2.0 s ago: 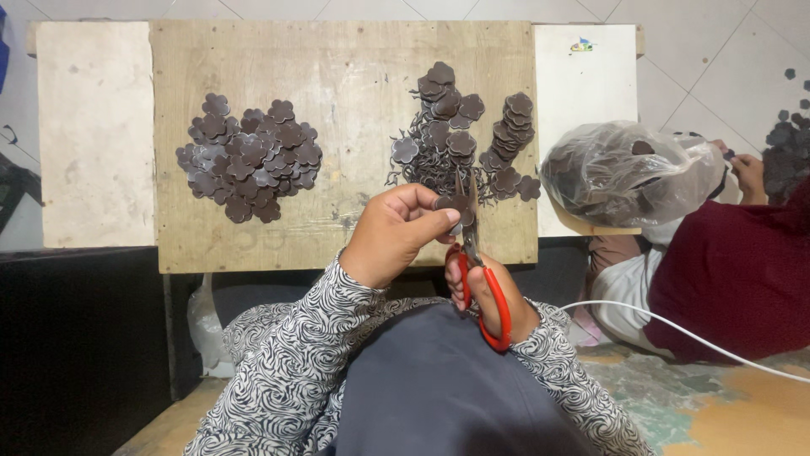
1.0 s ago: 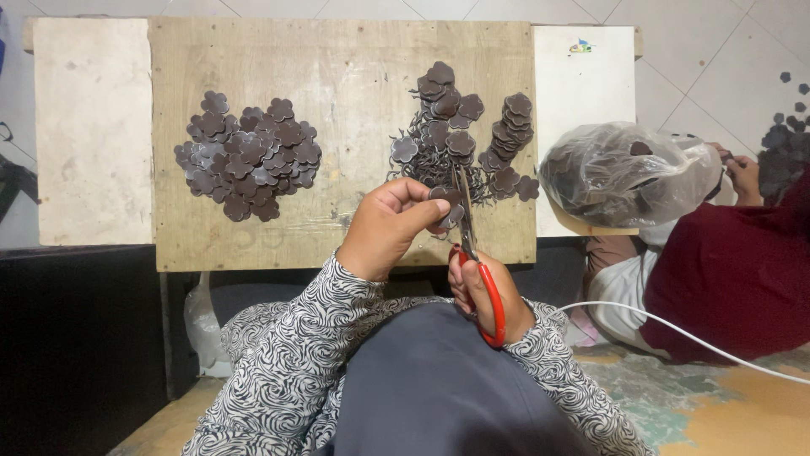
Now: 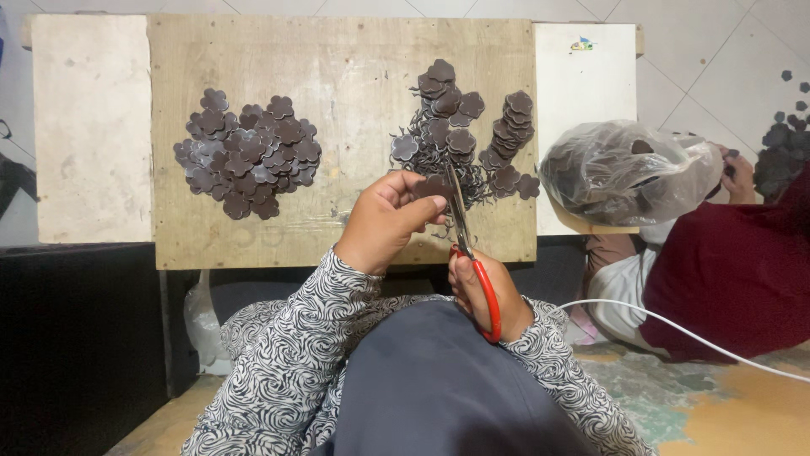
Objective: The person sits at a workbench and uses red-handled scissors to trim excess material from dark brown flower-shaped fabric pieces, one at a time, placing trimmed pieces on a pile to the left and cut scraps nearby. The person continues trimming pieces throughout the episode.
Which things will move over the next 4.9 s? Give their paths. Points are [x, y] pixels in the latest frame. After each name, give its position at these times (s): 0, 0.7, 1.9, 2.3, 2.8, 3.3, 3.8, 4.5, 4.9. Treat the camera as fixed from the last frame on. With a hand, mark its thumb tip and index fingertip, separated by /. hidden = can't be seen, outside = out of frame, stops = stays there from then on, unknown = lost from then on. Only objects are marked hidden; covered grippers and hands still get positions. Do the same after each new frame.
left hand: [436, 202]/[435, 193] [434, 203]/[436, 196] [440, 212]/[436, 198] [441, 212]/[438, 197] [441, 207]/[438, 193] [443, 210]/[438, 197] [444, 209]/[438, 197] [438, 205]/[435, 197] [444, 216]/[441, 211]
right hand: [463, 258]/[458, 283] [462, 268]/[445, 277] [460, 275]/[444, 279] [464, 271]/[444, 280] [467, 273]/[440, 277] [461, 277]/[441, 280] [462, 273]/[445, 281] [463, 275]/[449, 282] [467, 282]/[441, 280]

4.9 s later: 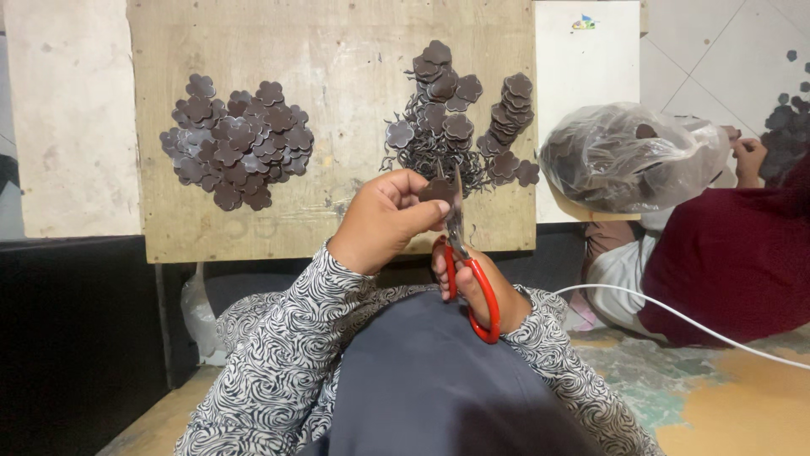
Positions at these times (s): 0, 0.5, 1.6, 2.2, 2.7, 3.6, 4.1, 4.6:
dark brown flower-shaped fabric piece: [437, 195] [434, 192] [440, 197] [452, 208] [450, 204] [444, 202] [433, 196] [424, 191]
left hand: [440, 206]/[437, 201] [439, 201]/[438, 194] [440, 200]/[440, 197] [446, 205]/[446, 206] [445, 202]/[442, 201] [437, 198]/[434, 197] [430, 190]/[429, 190] [426, 187]/[425, 188]
right hand: [465, 274]/[438, 271] [464, 267]/[442, 273] [469, 271]/[442, 273] [478, 271]/[444, 273] [469, 255]/[449, 269] [466, 256]/[455, 276] stops

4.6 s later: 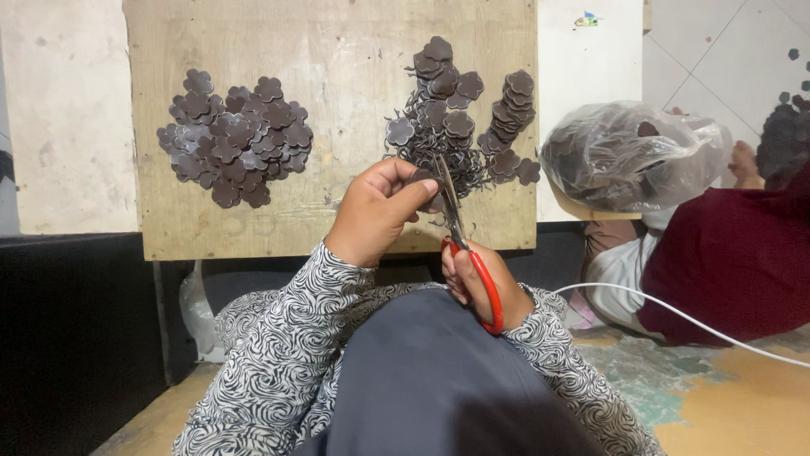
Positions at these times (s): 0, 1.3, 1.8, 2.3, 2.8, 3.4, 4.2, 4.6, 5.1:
left hand: [428, 185]/[427, 186] [440, 188]/[442, 190] [441, 194]/[442, 199] [439, 194]/[438, 200] [437, 192]/[438, 198] [437, 196]/[437, 200] [434, 193]/[438, 194] [432, 196]/[427, 206] [428, 192]/[429, 197]

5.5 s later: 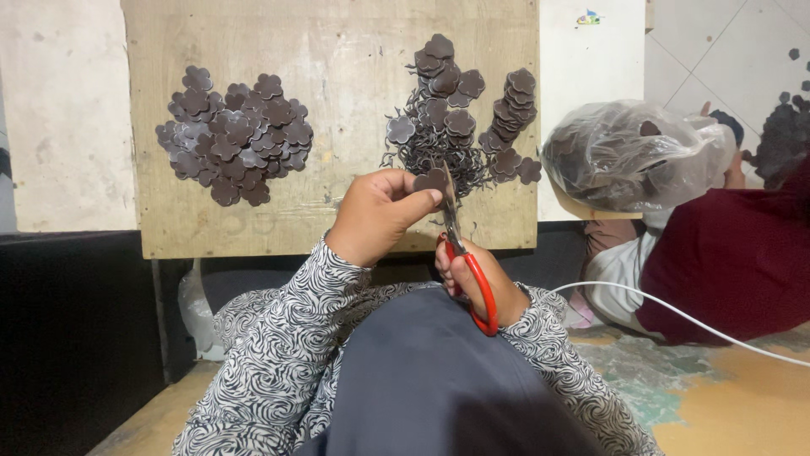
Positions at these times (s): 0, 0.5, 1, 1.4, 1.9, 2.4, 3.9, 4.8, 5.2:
left hand: [432, 195]/[430, 200] [432, 191]/[432, 188] [437, 199]/[434, 196] [437, 197]/[437, 195] [435, 192]/[437, 191] [441, 196]/[442, 197] [438, 188]/[439, 192] [425, 182]/[422, 182] [424, 181]/[425, 182]
right hand: [455, 258]/[445, 269] [457, 252]/[450, 271] [463, 254]/[443, 270] [466, 250]/[445, 269] [466, 250]/[444, 271] [468, 253]/[440, 271] [459, 242]/[451, 267] [452, 245]/[447, 269] [451, 244]/[446, 269]

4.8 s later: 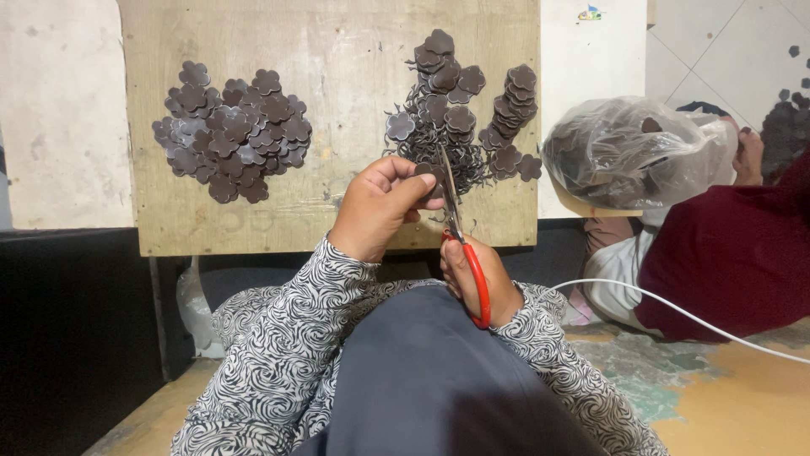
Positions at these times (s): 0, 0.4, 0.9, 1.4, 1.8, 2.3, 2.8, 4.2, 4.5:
left hand: [426, 179]/[423, 180] [425, 178]/[426, 179] [427, 180]/[423, 187] [428, 180]/[426, 188] [425, 181]/[422, 188] [424, 179]/[424, 185] [428, 189]/[430, 196] stops

